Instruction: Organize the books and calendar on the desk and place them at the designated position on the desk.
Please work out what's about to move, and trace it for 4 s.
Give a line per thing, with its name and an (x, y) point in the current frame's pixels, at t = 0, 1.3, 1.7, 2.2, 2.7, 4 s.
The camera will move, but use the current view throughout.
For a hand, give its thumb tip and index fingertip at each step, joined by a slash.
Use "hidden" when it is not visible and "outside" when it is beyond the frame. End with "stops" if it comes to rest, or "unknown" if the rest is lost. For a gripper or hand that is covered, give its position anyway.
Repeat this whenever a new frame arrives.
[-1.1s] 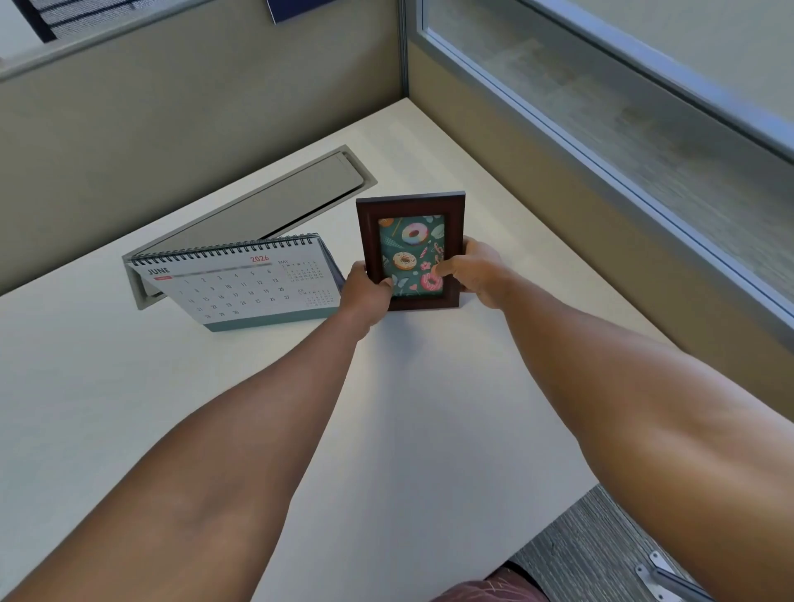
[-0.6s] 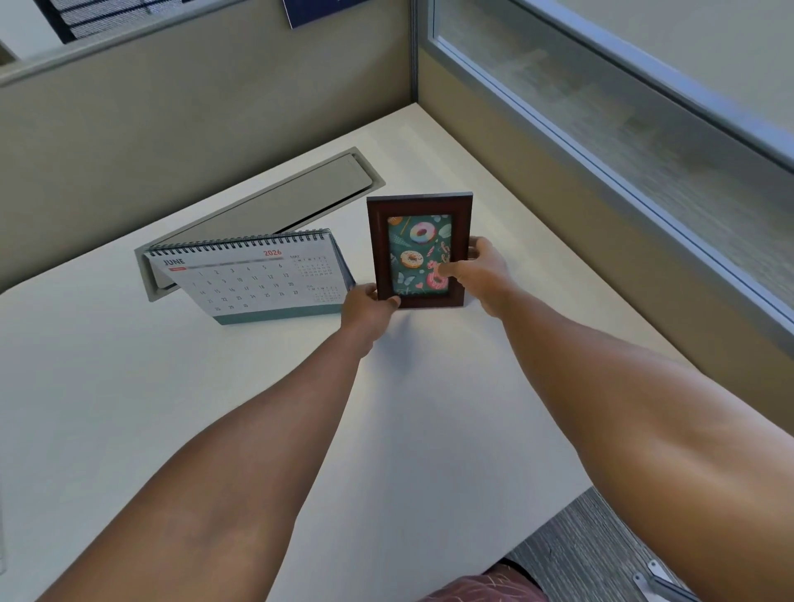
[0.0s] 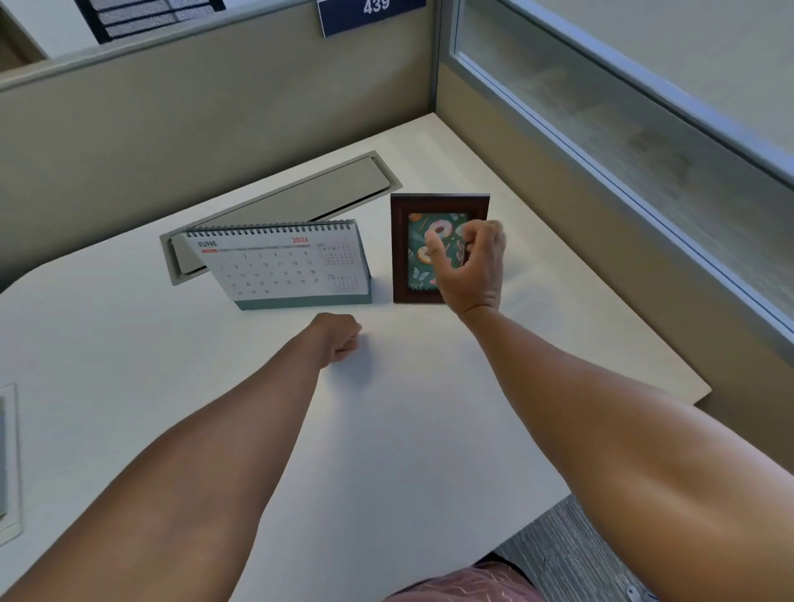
white spiral desk calendar: (285, 266) (289, 237) stops
left hand: (356, 330)/(357, 329) (203, 192)/(221, 218) (205, 188)/(223, 215) (200, 192)/(223, 220) (200, 196)/(218, 224) (201, 204)/(223, 219)
right hand: (433, 235)/(463, 237) (326, 234)/(353, 217) (338, 238)/(360, 215) (341, 250)/(356, 219) (348, 258)/(367, 233) (344, 270)/(366, 245)

